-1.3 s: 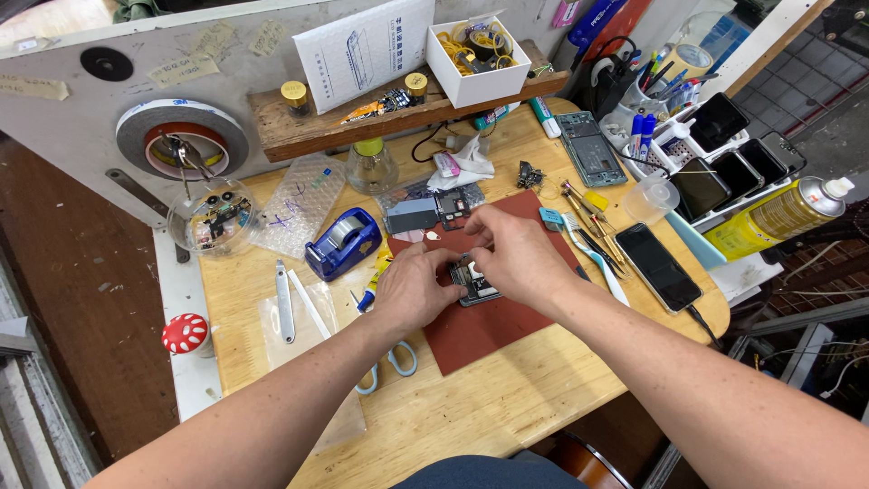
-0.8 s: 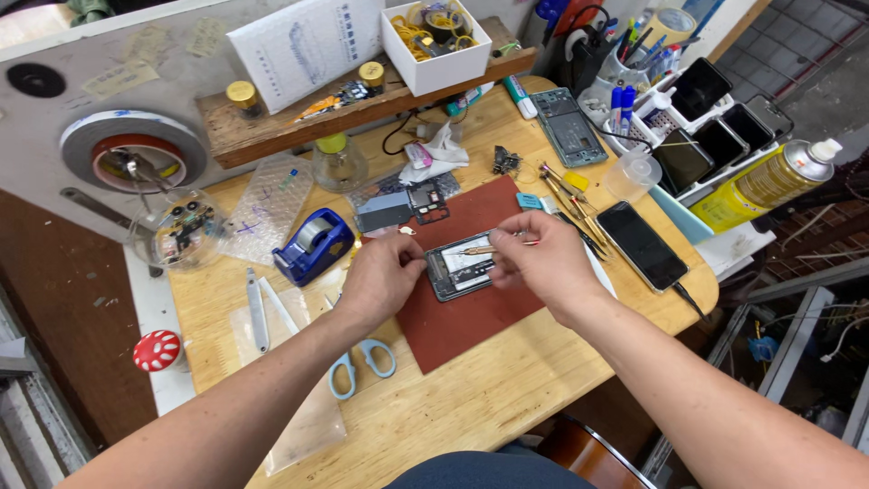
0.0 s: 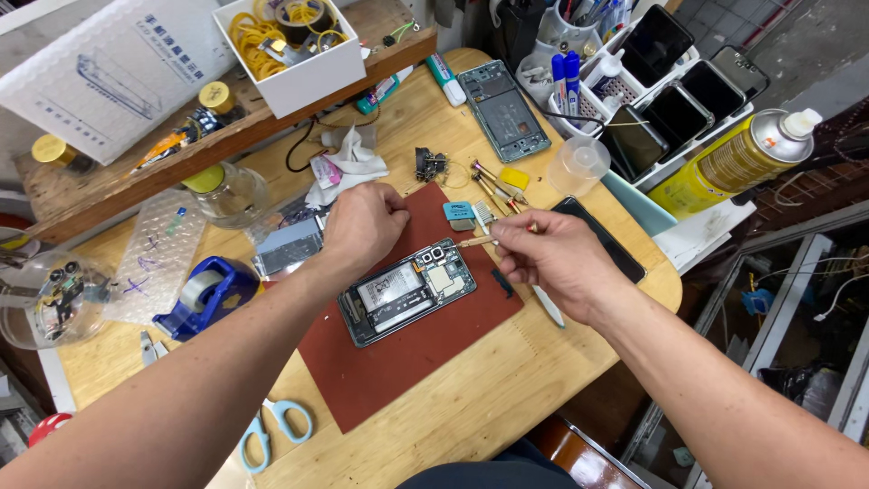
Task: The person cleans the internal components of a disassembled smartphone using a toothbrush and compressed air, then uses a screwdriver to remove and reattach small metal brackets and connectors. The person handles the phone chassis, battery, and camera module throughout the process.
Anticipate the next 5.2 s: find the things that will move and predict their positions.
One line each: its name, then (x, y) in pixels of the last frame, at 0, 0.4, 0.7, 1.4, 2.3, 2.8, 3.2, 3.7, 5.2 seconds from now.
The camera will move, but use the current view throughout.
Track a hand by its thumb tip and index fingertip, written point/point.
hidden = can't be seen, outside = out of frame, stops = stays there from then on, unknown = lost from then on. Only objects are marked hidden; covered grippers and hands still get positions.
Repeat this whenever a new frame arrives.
thin gold precision screwdriver: (489, 238) (516, 173) (475, 154) (489, 169) (491, 216) (490, 237) (487, 242) (490, 240) (484, 176)
black magnet covered with screws: (430, 164) (430, 164) (430, 164) (432, 169) (428, 169) (428, 169) (428, 169) (428, 169) (441, 143)
left hand: (404, 215)/(402, 208) (421, 152)/(406, 143) (419, 155)/(424, 146) (411, 153)/(424, 156) (374, 234)/(378, 225) (373, 238)/(381, 226) (380, 241)/(387, 224) (407, 167)/(407, 161) (409, 132)/(428, 153)
right hand: (503, 227)/(501, 237) (500, 169)/(495, 189) (453, 163)/(452, 166) (465, 170)/(465, 179) (466, 202)/(465, 210) (463, 217)/(461, 226) (460, 222)/(458, 232) (463, 219)/(460, 230) (462, 137)/(460, 147)

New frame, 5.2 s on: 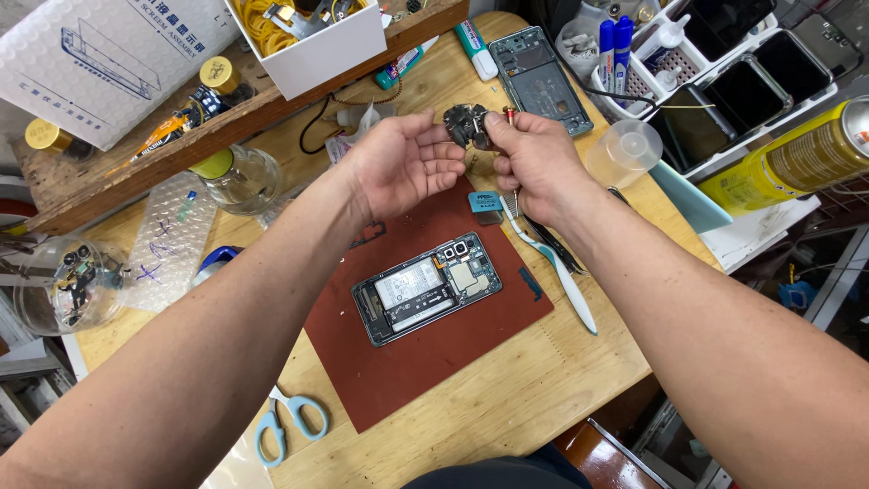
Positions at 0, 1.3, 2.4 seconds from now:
thin gold precision screwdriver: (515, 163) (496, 165) (495, 173)
black magnet covered with screws: (467, 125) (448, 128) (453, 133)
left hand: (431, 111)/(452, 136) (421, 112)/(424, 120) (405, 216)/(407, 214)
right hand: (491, 117)/(488, 129) (468, 128)/(469, 139) (472, 181)/(471, 181)

